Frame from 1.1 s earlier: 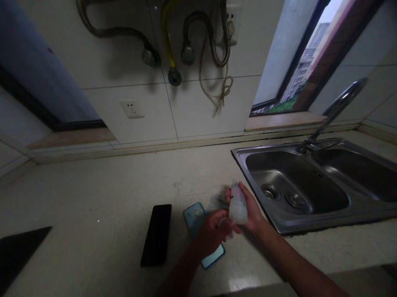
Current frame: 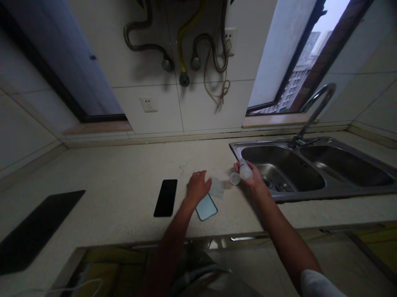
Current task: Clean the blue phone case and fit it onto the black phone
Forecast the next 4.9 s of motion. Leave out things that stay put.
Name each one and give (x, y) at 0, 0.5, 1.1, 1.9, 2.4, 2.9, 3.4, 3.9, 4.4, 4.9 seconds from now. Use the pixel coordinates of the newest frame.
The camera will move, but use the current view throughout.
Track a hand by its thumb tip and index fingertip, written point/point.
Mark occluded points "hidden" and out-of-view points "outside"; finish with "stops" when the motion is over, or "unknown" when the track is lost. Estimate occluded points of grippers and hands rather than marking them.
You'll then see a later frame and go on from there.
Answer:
translucent bottle with pink label: (245, 170) (237, 169) (246, 160) (236, 168) (237, 170) (246, 160) (238, 162) (230, 167) (234, 163) (231, 167)
white cleaning wipe: (217, 187) (215, 185) (216, 174) (221, 186) (219, 185) (214, 188) (213, 189) (218, 194) (214, 192) (206, 185)
left hand: (211, 178)/(209, 174) (211, 181)/(213, 180) (212, 174)/(212, 169) (215, 185)/(219, 174) (213, 184)/(218, 175) (213, 180)/(218, 174) (213, 167)/(226, 177) (216, 166)/(228, 176) (219, 169)/(226, 180) (213, 168)/(213, 166)
right hand: (244, 162)/(243, 160) (239, 162)/(239, 158) (249, 156)/(253, 152) (232, 174)/(234, 163) (232, 176)/(235, 164) (255, 156)/(251, 152) (246, 157)/(243, 154) (224, 170)/(228, 160) (227, 165)/(232, 158) (225, 168)/(231, 162)

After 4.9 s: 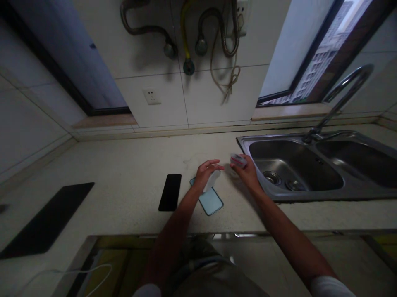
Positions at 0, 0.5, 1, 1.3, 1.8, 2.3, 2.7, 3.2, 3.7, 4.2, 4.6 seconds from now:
white cleaning wipe: (211, 181) (208, 182) (206, 182) (218, 175) (222, 174) (219, 175) (223, 169) (202, 172) (202, 189) (202, 171) (202, 192)
blue cartoon phone case: (207, 196) (207, 196) (207, 196) (207, 196) (208, 196) (206, 181) (213, 186) (215, 194) (206, 183) (210, 189) (205, 181)
left hand: (219, 165)/(219, 162) (207, 161)/(213, 160) (201, 161)/(212, 157) (203, 165)/(204, 163) (197, 179)/(199, 177) (200, 162)/(199, 167) (202, 161)/(213, 165) (201, 163)/(217, 166) (194, 161)/(207, 162) (203, 162)/(214, 165) (196, 162)/(205, 162)
right hand: (231, 164)/(237, 157) (242, 163)/(253, 153) (210, 182)/(207, 174) (221, 170)/(223, 175) (226, 168)/(226, 169) (223, 168)/(220, 166) (228, 164)/(226, 164) (205, 176)/(200, 173) (205, 198)/(197, 196) (207, 180)/(199, 176) (206, 200)/(206, 204)

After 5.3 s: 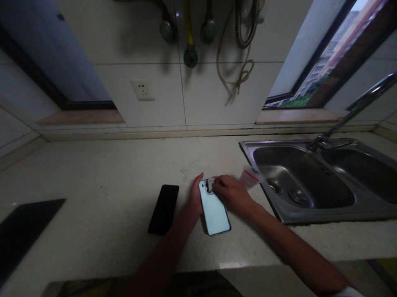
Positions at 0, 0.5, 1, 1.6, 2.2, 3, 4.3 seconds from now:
white cleaning wipe: (210, 184) (202, 190) (211, 183) (224, 175) (204, 182) (215, 179) (197, 209)
blue cartoon phone case: (214, 207) (212, 207) (211, 192) (210, 195) (213, 201) (207, 194) (201, 187)
left hand: (205, 174)/(212, 181) (198, 172)/(214, 174) (195, 171)/(207, 165) (204, 174)/(212, 170) (197, 171)/(218, 173) (192, 169)/(211, 169) (180, 170)/(200, 168)
right hand: (215, 189)/(213, 188) (205, 204)/(201, 200) (215, 189)/(213, 187) (229, 175)/(225, 180) (206, 203)/(197, 195) (216, 192)/(209, 186) (207, 224)/(199, 226)

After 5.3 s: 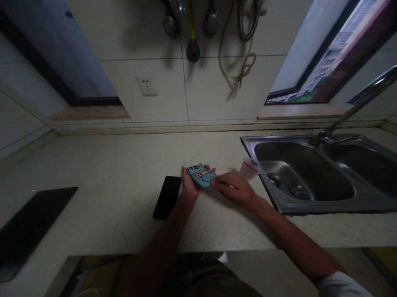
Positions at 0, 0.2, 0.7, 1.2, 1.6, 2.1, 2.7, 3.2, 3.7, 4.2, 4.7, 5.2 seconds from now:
white cleaning wipe: (213, 182) (220, 181) (218, 179) (218, 175) (218, 177) (217, 190) (220, 169) (225, 170) (215, 174) (217, 176) stops
blue cartoon phone case: (202, 176) (202, 174) (205, 175) (203, 173) (202, 174) (202, 177) (215, 179) (214, 192) (213, 187) stops
left hand: (184, 167)/(199, 163) (184, 166)/(198, 165) (187, 166)/(200, 167) (184, 166)/(195, 167) (183, 167)/(195, 166) (190, 165)/(204, 165) (215, 172)/(221, 170) (212, 171)/(230, 190) (206, 167)/(228, 182) (207, 169)/(228, 185) (209, 167)/(226, 188) (208, 167)/(225, 178)
right hand: (217, 187)/(212, 183) (221, 183)/(217, 181) (220, 186)/(214, 184) (222, 179)/(217, 169) (221, 183)/(216, 177) (217, 189)/(211, 182) (221, 169)/(218, 168) (225, 167)/(224, 167) (219, 178)/(213, 174) (215, 179)/(214, 175) (223, 177)/(221, 177) (219, 179)/(217, 176)

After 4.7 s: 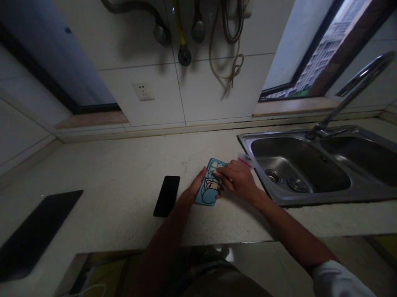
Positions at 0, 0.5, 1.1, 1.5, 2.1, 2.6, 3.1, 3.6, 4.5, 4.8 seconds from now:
white cleaning wipe: (216, 172) (214, 172) (215, 169) (219, 170) (218, 168) (219, 166) (217, 170) (219, 168) (226, 162) (226, 168)
left hand: (205, 166)/(221, 184) (205, 165)/(221, 175) (204, 167)/(223, 179) (207, 169)/(222, 176) (207, 169)/(223, 179) (207, 169)/(224, 182) (210, 170)/(226, 180) (209, 169)/(224, 179) (209, 169)/(224, 181) (215, 180)/(213, 164)
right hand: (217, 174)/(216, 174) (214, 175)/(212, 174) (217, 173)/(213, 169) (218, 171)/(217, 170) (219, 168)/(219, 161) (220, 171)/(215, 163) (217, 172)/(216, 170) (218, 170)/(215, 170) (225, 166)/(220, 163) (226, 169)/(222, 167)

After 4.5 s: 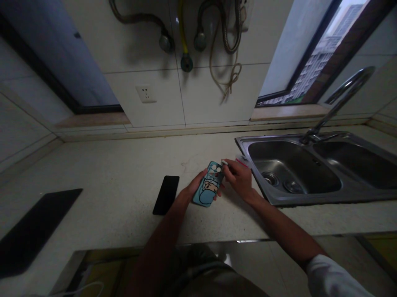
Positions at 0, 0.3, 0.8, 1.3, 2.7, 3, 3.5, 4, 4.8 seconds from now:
white cleaning wipe: (224, 163) (224, 168) (224, 171) (210, 176) (218, 177) (217, 176) (204, 152) (186, 188) (191, 175)
black phone: (166, 195) (166, 195) (166, 195) (166, 195) hidden (190, 177) (194, 181) (191, 174) (193, 175)
left hand: (208, 169)/(222, 181) (214, 179)/(212, 164) (217, 189)/(208, 169) (219, 188)/(214, 174) unknown
right hand: (224, 166)/(219, 163) (224, 169)/(221, 167) (218, 173)/(216, 168) (213, 176)/(206, 171) (216, 165)/(213, 166) (213, 167)/(212, 161) (201, 153)/(199, 145) (189, 211)/(181, 194) (186, 201)/(182, 181)

